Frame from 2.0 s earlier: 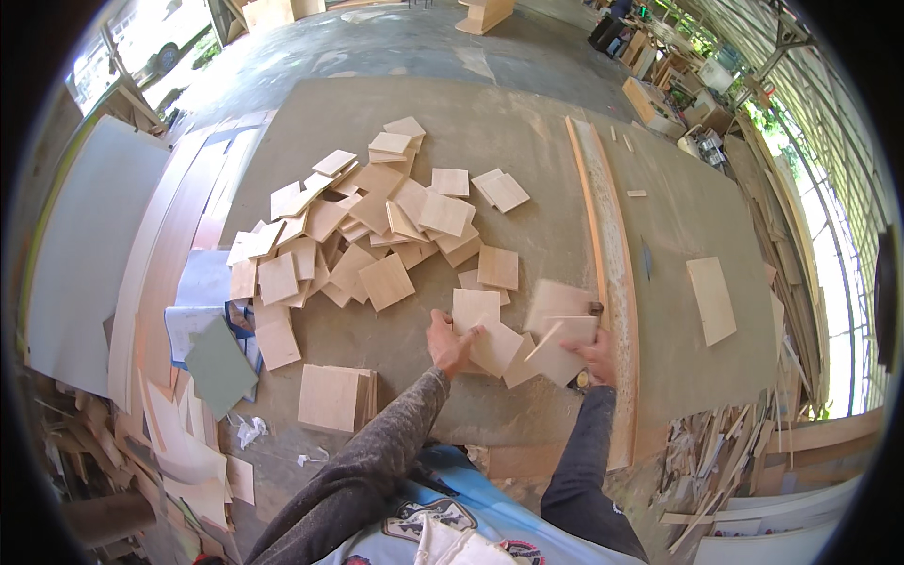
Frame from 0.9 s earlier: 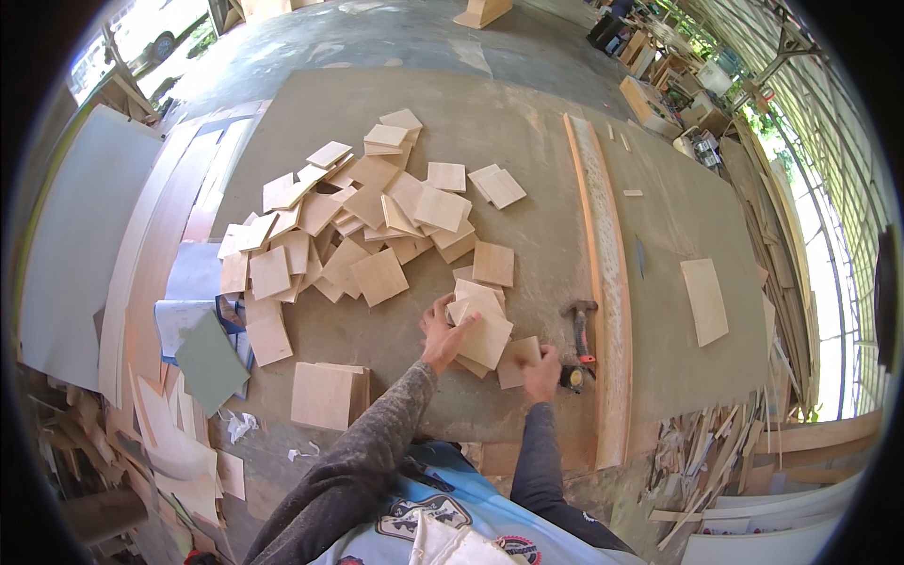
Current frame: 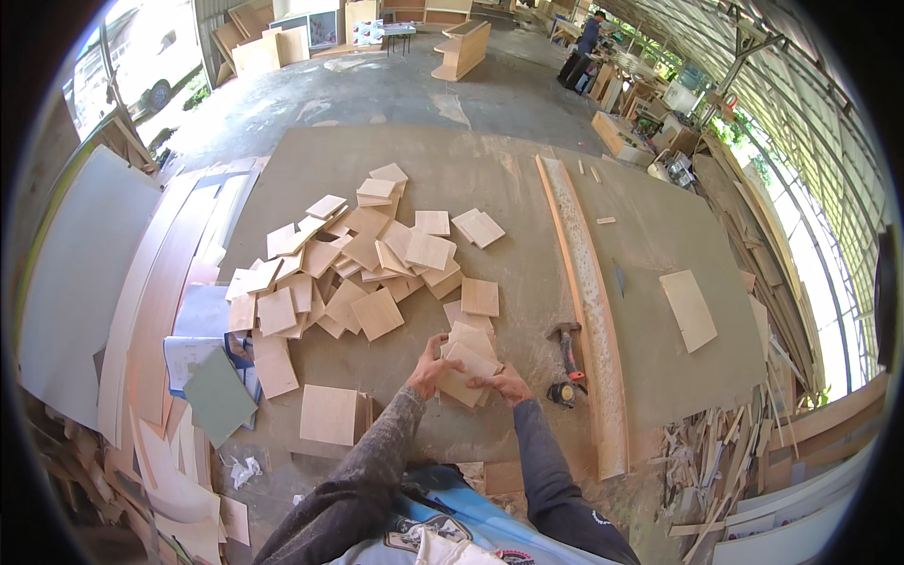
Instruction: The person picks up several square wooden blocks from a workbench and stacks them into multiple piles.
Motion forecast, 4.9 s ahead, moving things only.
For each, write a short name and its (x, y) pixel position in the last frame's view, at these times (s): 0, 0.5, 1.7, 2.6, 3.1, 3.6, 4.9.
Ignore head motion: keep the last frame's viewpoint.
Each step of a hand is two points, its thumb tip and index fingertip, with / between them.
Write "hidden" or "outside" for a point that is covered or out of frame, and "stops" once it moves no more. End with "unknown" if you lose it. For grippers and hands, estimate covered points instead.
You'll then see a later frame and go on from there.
stack of square wooden blocks: (468, 371) (483, 398) (460, 415) stops
square wooden block: (480, 297) (480, 297) (480, 297) (480, 297) (480, 297) (466, 317) hidden
left hand: (465, 368)/(449, 338) (474, 428)/(470, 360) (457, 452)/(435, 383) (452, 438)/(445, 387) (460, 441)/(434, 375) (455, 443)/(423, 385) (454, 444)/(430, 377)
right hand: (472, 387)/(471, 362) (473, 429)/(496, 366) (467, 448)/(488, 388) (464, 372)/(470, 335) (500, 352)/(487, 335) (466, 332)/(488, 316) (494, 397)/(478, 377)

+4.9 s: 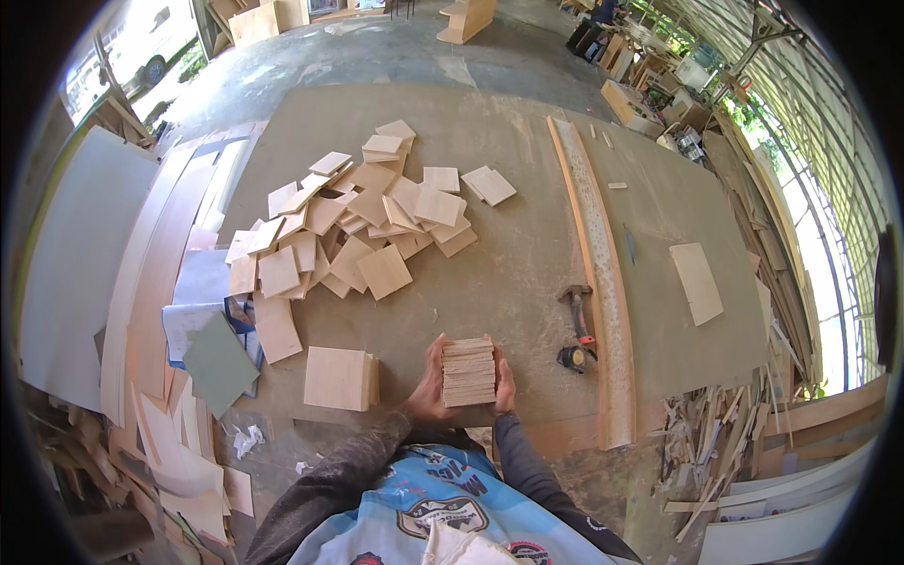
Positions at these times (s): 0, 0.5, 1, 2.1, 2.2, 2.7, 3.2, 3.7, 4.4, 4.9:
stack of square wooden blocks: (469, 371) (482, 357) (475, 356) (470, 353) (468, 352) (478, 352) (422, 377) (412, 379) stops
stack of square wooden blocks: hidden hidden hidden hidden hidden hidden hidden hidden (431, 217) (427, 250)
left hand: (464, 408)/(441, 337) (458, 402)/(433, 330) (436, 360)/(423, 322) (517, 388)/(513, 334) (518, 376)/(509, 322) (394, 353)/(395, 296) (264, 373)/(286, 366) (293, 376)/(313, 374) (361, 264)/(349, 271) (373, 286)/(357, 297)
right hand: (506, 359)/(489, 338) (491, 401)/(503, 312) (474, 388)/(485, 314) (460, 385)/(496, 342) (464, 381)/(501, 337) (484, 379)/(490, 315) (430, 383)/(428, 372) (426, 386)/(437, 369) (427, 220)/(459, 201) (428, 257)/(435, 244)

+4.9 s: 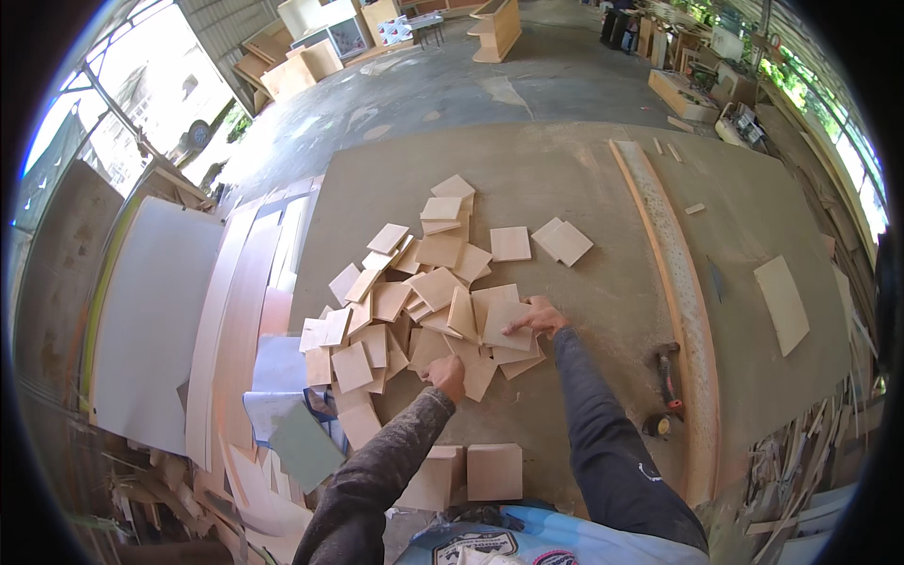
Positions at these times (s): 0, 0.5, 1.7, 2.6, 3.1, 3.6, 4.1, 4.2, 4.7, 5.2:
stack of square wooden blocks: (506, 322) (519, 355) (592, 393) (587, 390) (497, 347) (505, 353) (492, 315) (485, 315) (502, 340) (558, 386)
left hand: (454, 360)/(439, 369) (471, 356)/(466, 349) (573, 368)/(583, 354) (569, 358)/(554, 341) (470, 328)/(469, 317) (452, 316)/(438, 275) (452, 300)/(447, 301) (444, 297)/(441, 303) (479, 297)/(495, 301) (534, 352)/(542, 341)
right hand: (507, 333)/(513, 312) (521, 365)/(528, 333) (582, 418)/(621, 376) (577, 419)/(607, 373) (498, 365)/(527, 313) (507, 371)/(528, 321) (495, 308)/(496, 293) (486, 311)/(489, 295) (505, 347)/(521, 309) (542, 418)/(602, 360)

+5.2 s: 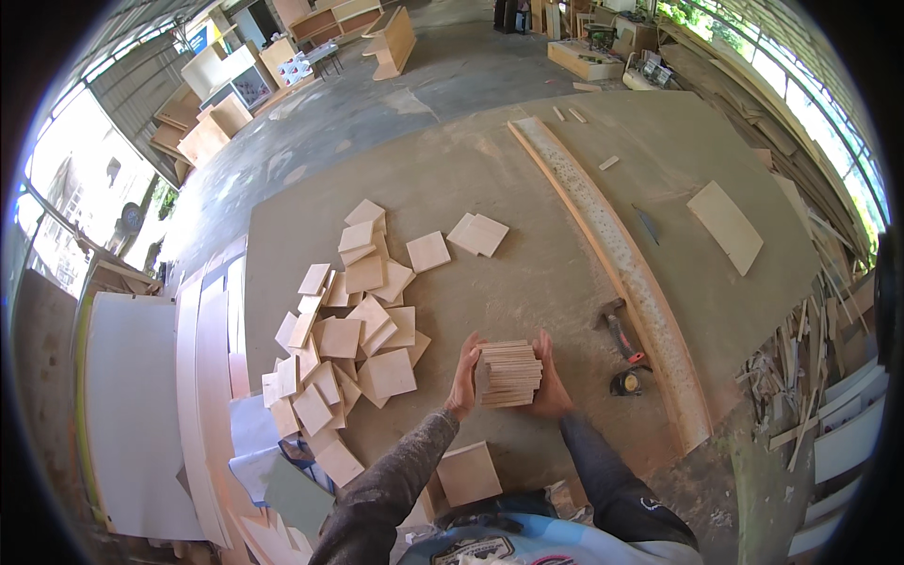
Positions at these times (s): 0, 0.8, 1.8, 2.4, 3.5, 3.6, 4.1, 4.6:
stack of square wooden blocks: (510, 373) (493, 366) (497, 378) (501, 381) (527, 384) (529, 385) (530, 437) (535, 437)
left hand: (474, 348)/(483, 335) (456, 332)/(470, 329) (440, 334)/(427, 304) (538, 394)/(536, 343) (424, 335)/(406, 307) (428, 338)/(412, 311) (479, 377)/(478, 338) (496, 395)/(495, 359)
right hand: (506, 408)/(547, 335) (508, 402)/(518, 331) (511, 406)/(526, 341) (490, 407)/(529, 352) (526, 404)/(531, 349) (527, 405)/(532, 348) (526, 450)/(549, 403) (542, 447)/(553, 393)

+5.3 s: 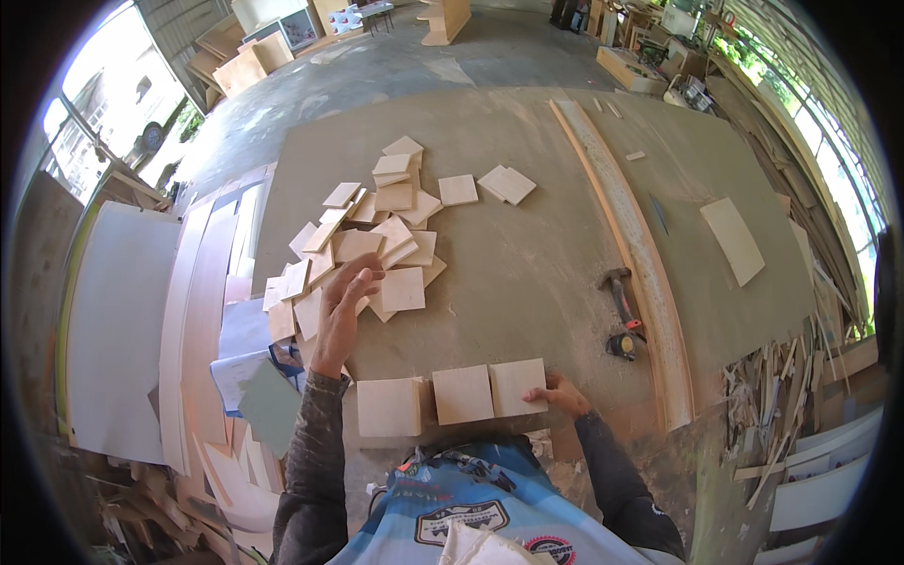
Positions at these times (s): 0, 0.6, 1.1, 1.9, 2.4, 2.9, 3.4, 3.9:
stack of square wooden blocks: hidden (400, 238) (397, 247) (477, 248) (386, 307) (385, 315) (382, 317) (432, 279)
small bunch of square wooden blocks: hidden hidden hidden (309, 302) (305, 304) (333, 307) (332, 306) (342, 294)
left hand: (367, 272)/(380, 259) (322, 290)/(290, 308) (336, 278)/(303, 287) (328, 298)/(298, 304) (304, 307)/(295, 306) (339, 304)/(307, 301) (340, 304)/(307, 301) (338, 294)/(332, 284)
right hand: (527, 395)/(525, 384) (450, 240)/(467, 248) (400, 256)/(421, 257) (482, 251)/(489, 237) (391, 309)/(404, 261) (389, 324)/(408, 282) (383, 316)/(408, 270) (443, 296)/(440, 233)

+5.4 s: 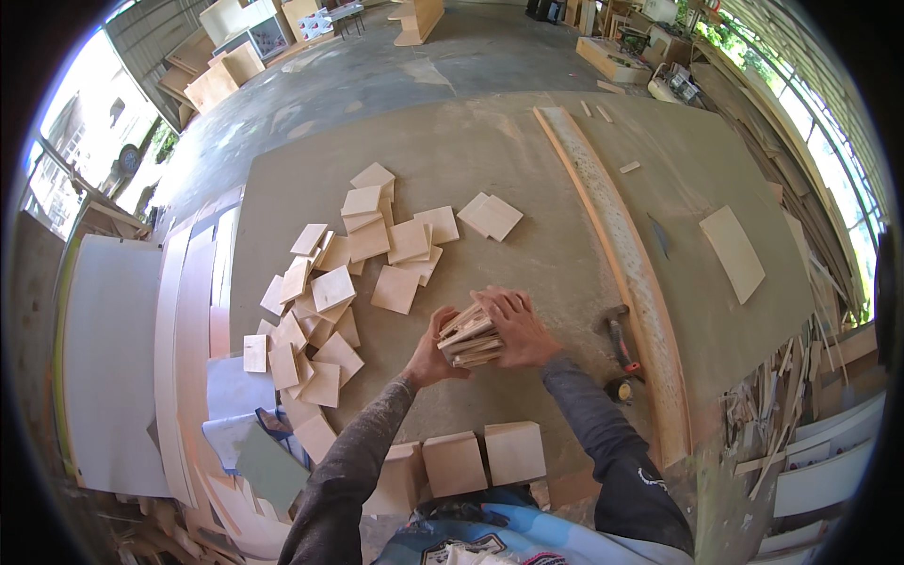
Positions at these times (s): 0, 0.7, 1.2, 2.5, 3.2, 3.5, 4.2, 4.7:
stack of square wooden blocks: (470, 336) (462, 333) (467, 342) (453, 348) (447, 349) (463, 335) (468, 344) (469, 343)
left hand: (472, 378)/(452, 306) (465, 380)/(434, 309) (469, 382)/(430, 309) (456, 391)/(433, 321) (455, 388)/(433, 321) (455, 371)/(440, 308) (459, 370)/(480, 302) (458, 370)/(477, 310)
right hand: (488, 361)/(476, 297) (497, 330)/(488, 302) (508, 315)/(478, 307) (470, 323)/(474, 302) (433, 375)/(448, 306) (466, 344)/(476, 294) (514, 346)/(507, 338) (501, 354)/(493, 336)

